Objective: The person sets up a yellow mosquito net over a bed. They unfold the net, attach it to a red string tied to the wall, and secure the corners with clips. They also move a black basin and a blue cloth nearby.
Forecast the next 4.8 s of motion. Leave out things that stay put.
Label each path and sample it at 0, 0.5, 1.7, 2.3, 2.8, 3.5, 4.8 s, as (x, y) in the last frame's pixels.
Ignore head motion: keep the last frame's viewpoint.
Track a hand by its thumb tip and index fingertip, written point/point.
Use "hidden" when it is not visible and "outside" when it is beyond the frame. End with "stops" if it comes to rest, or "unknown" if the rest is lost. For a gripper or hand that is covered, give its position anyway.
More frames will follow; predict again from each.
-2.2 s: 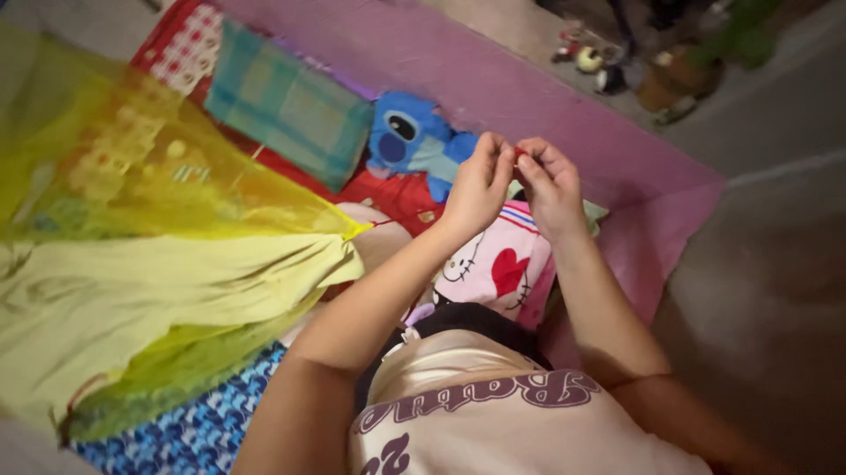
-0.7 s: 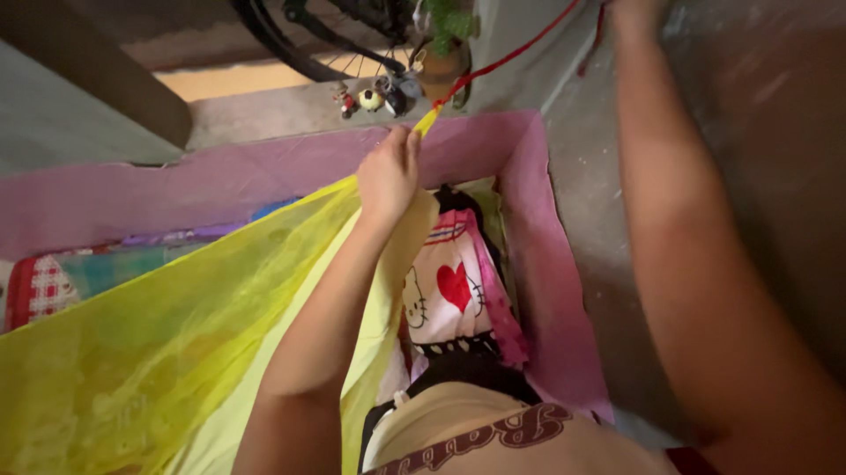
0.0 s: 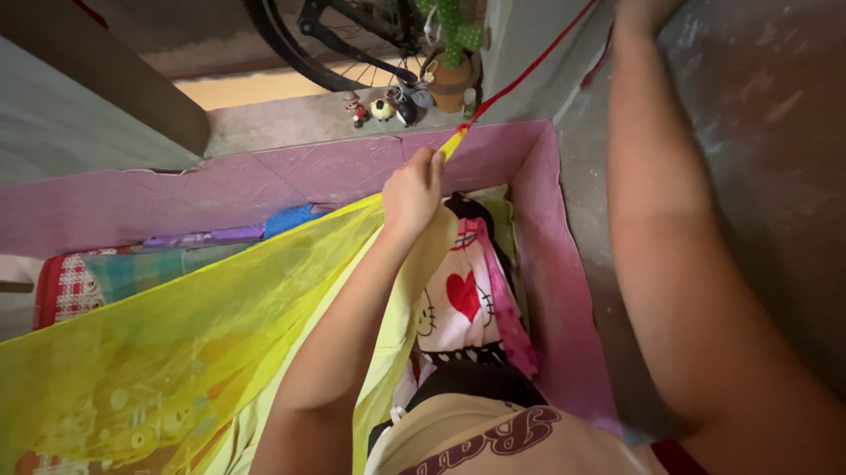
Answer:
yellow mosquito net: (178, 350) (184, 359) (69, 378) stops
pale yellow sheet: (377, 336) (377, 336) (298, 393) (288, 386) (290, 384) (299, 352) outside
red string: (535, 63) (538, 82) (490, 114) stops
left hand: (440, 155)/(436, 164) (448, 180)/(443, 185) (337, 394)/(333, 383) (411, 354)/(392, 335) (366, 306)/(369, 288) (304, 330)/(291, 316) outside
right hand: outside (615, 22)/(617, 25) (439, 222)/(452, 216) (422, 257)/(431, 253) (432, 255)/(430, 249) (386, 145)/(387, 146) (356, 302)/(348, 288)

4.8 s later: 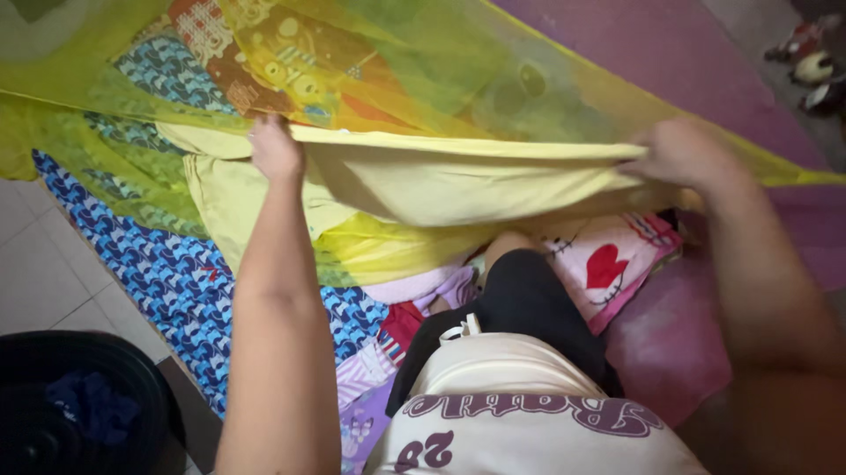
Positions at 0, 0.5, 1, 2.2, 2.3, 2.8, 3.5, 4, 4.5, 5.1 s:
pale yellow sheet: (423, 185) (495, 97) (545, 69) (510, 67) (514, 59) (561, 160) (588, 170) (612, 180) (621, 177) (621, 174)
blue clothespin: (738, 184) (738, 184) (738, 184) (738, 184) (738, 184) (744, 171) (744, 180) (792, 217) (816, 197) (802, 182)
left hand: (284, 135)/(286, 126) outside outside (734, 156)/(753, 158) (783, 141)/(799, 143) (775, 150)/(792, 136) (794, 177)/(819, 173) (815, 149)/(808, 157) (801, 162)/(820, 152) outside/(843, 153)
right hand: (625, 173)/(625, 157) outside outside/(843, 43) (753, 221)/(747, 220) (749, 221)/(745, 221) (705, 174)/(728, 178) (721, 201)/(749, 194) (769, 227)/(783, 223) (792, 198)/(799, 197) (786, 194)/(792, 191)

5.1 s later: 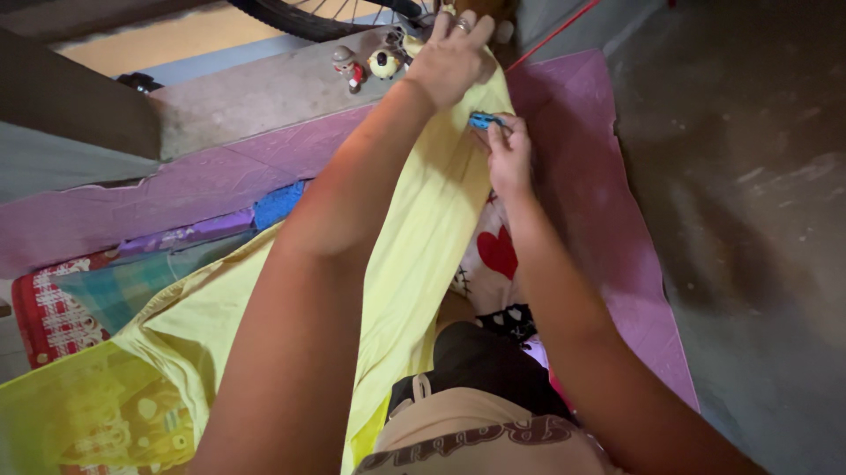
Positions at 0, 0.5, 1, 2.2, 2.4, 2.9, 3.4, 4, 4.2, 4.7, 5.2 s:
pale yellow sheet: (403, 264) (397, 261) (232, 375) (275, 373) (273, 365) (237, 369) (232, 347) (240, 394) (234, 402) (224, 406) (217, 412)
blue clothespin: (485, 120) (457, 113) (488, 151) hidden hidden hidden hidden hidden hidden hidden hidden
green clothespin: hidden hidden hidden hidden hidden hidden hidden hidden hidden (144, 321) (116, 343)
left hand: (468, 74)/(472, 82) (446, 74)/(456, 75) (347, 181)/(349, 156) (221, 376)/(210, 374) (225, 342)/(213, 343) (171, 337)/(163, 330) (123, 327)/(110, 336) (189, 325)/(169, 321) (196, 327)/(174, 317) (175, 343)/(145, 344) (173, 322)/(149, 328)
right hand: (492, 125)/(493, 116) (474, 108)/(470, 106) (406, 149)/(440, 106) (224, 268)/(222, 271) (225, 277)/(220, 283) (123, 303)/(100, 313) unknown

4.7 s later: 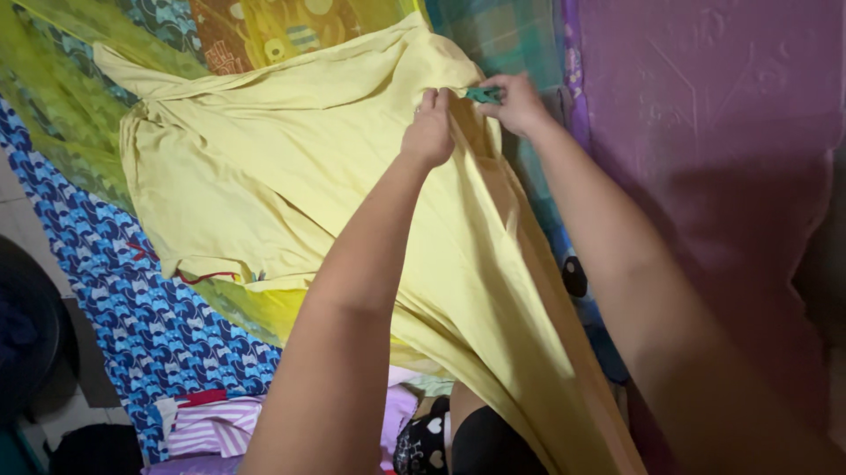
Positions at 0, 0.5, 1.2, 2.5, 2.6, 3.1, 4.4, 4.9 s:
yellow mosquito net: (225, 40) (225, 40) (225, 40) (222, 408) (211, 427) (109, 423) outside outside
pale yellow sheet: (350, 198) (342, 188) (391, 241) (391, 241) (391, 241) (391, 241) (86, 392) outside
red string: (208, 277) (208, 277) (208, 277) (208, 277) (208, 277) hidden outside outside
green clothespin: (484, 95) (460, 71) (449, 62) hidden hidden hidden hidden hidden
left hand: (444, 136)/(446, 90) (479, 144)/(472, 100) (357, 338)/(338, 300) (199, 460)/(173, 435) (173, 461)/(152, 437) (76, 390)/(61, 363) outside outside
right hand: (482, 111)/(484, 88) (463, 79)/(474, 66) (402, 282)/(403, 244) (203, 453)/(211, 439) outside outside outside outside

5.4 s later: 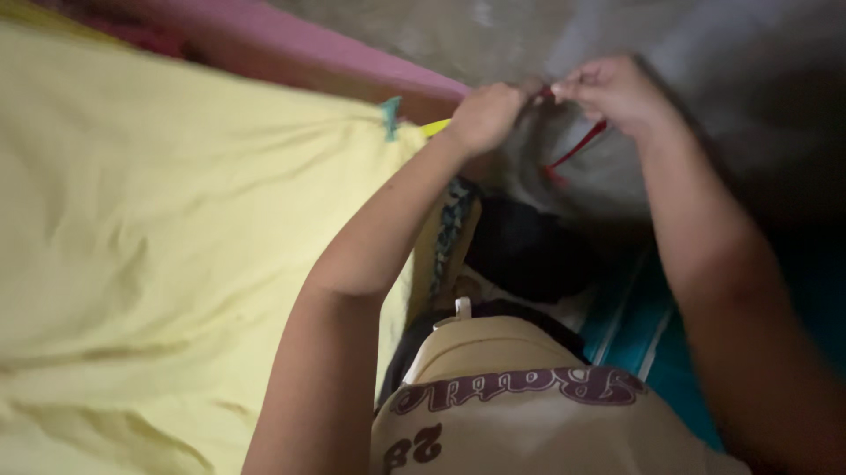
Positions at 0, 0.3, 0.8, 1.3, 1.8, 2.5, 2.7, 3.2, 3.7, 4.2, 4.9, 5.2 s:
yellow mosquito net: (434, 128) (184, 391) stops
pale yellow sheet: (172, 251) (172, 251) (172, 251) (172, 251) (172, 251) (172, 251) (172, 251) (366, 204) (382, 216) (398, 217) (443, 226) (450, 241)
red string: (575, 125) (406, 175) (358, 306) (406, 333) (463, 285) outside stops
teal clothespin: (391, 116) (391, 116) (391, 116) (391, 116) (391, 116) (391, 116) (391, 116) (666, 180) (695, 107) (683, 106) (771, 86) (718, 123)
left hand: (528, 104)/(537, 90) (549, 95)/(547, 91) (574, 149)/(556, 161) (639, 186)/(631, 197) (714, 161)/(704, 165) (651, 285)/(664, 264) (580, 270)/(581, 254) (644, 220)/(639, 206) (689, 209)/(646, 191) (680, 175)/(664, 180) (707, 238)/(731, 208) (716, 246)/(733, 229)
right hand: (560, 89)/(561, 97) (570, 87)/(564, 85) (609, 149)/(602, 120) (668, 179)/(662, 179) (745, 166)/(731, 172) (644, 269)/(643, 267) (681, 188)/(702, 179) (665, 151)/(670, 159) (664, 100)/(670, 95) (658, 103)/(660, 106) (727, 78)/(728, 75) (689, 115)/(691, 113)

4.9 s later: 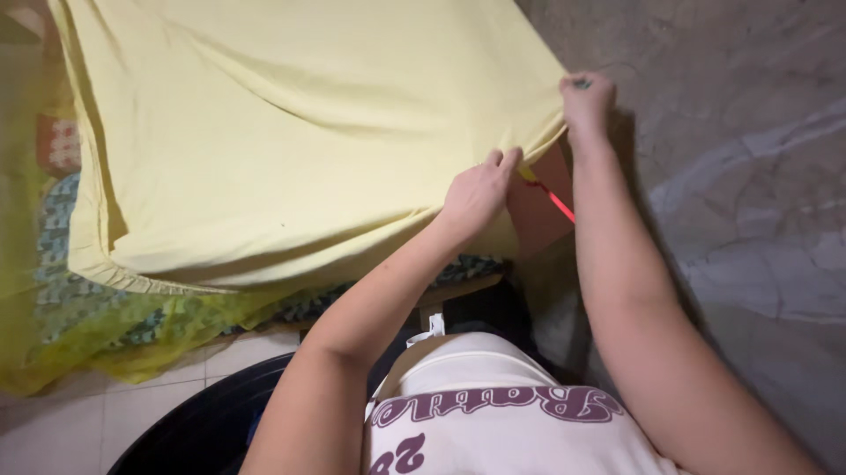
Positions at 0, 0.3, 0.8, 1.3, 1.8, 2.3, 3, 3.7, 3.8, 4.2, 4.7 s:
pale yellow sheet: (297, 132) (308, 152) (304, 142) (288, 136) (276, 140) (276, 147) (276, 147) (154, 153) (162, 149) (148, 161) (118, 163)
teal clothespin: (582, 84) (557, 118) (553, 135) (532, 140) (490, 160) (491, 153) (491, 153) hidden hidden hidden hidden
left hand: (500, 182)/(516, 156) (515, 198)/(529, 185) (519, 174)/(524, 159) (491, 168)/(491, 155) (475, 157)/(487, 121) (378, 191)/(377, 158) (242, 281)/(234, 272) (130, 272)/(131, 273) (120, 269)/(123, 272) (121, 271)/(128, 268) (102, 288)/(110, 284)
right hand: (564, 82)/(566, 81) (548, 117)/(551, 118) (543, 137)/(546, 137) (520, 129)/(524, 130) (487, 143)/(491, 153) (395, 154)/(407, 132) (214, 238)/(216, 232) (142, 249)/(155, 236) (133, 249)/(152, 245) (129, 288)/(129, 285) (83, 298)/(76, 289)

